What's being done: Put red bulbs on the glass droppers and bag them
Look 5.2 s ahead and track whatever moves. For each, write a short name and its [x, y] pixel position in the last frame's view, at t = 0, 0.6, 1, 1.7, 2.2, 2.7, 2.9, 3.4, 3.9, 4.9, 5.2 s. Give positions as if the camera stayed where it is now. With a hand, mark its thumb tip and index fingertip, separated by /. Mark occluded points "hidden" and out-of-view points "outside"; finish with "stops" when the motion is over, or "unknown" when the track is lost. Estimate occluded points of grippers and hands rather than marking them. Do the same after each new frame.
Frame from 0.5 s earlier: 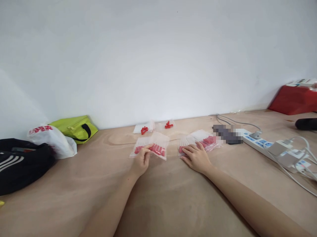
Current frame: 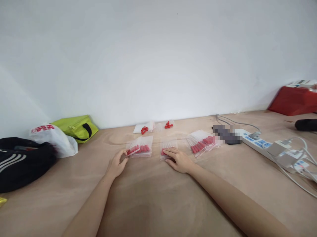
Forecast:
clear zip bag of red-bulb droppers: [169, 149] [169, 147] [169, 147] [169, 148] [168, 148] [166, 149] [163, 146] [128, 149] stops
clear zip bag of red-bulb droppers: [198, 144] [198, 144] [198, 144] [198, 144] [198, 144] [198, 144] [196, 143] [181, 147] [174, 148] stops
left hand: [127, 157]/[127, 157] [167, 160]/[167, 154] [163, 156]/[165, 157] [161, 156]/[163, 159] [162, 157]/[162, 162] [158, 156]/[160, 158] [156, 153]/[156, 152] [141, 150]/[140, 149] [171, 161]/[172, 156] [165, 155]/[168, 154] [165, 156]/[169, 156]
right hand: [168, 161]/[163, 152] [180, 153]/[178, 154] [180, 152]/[179, 153] [166, 156]/[165, 158] [176, 153]/[174, 155] [177, 155]/[181, 154] [184, 150]/[188, 147] [168, 155]/[171, 151] [181, 159]/[179, 149] [183, 154]/[180, 156] [183, 154]/[181, 156]

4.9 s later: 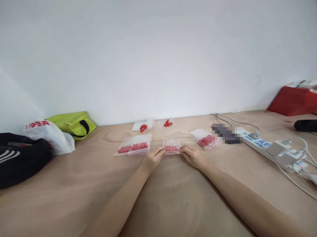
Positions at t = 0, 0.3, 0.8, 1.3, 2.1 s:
right hand: [182, 153]/[179, 154] [182, 153]/[180, 154] [182, 153]/[178, 154] [170, 155]/[168, 158] [179, 156]/[184, 154]

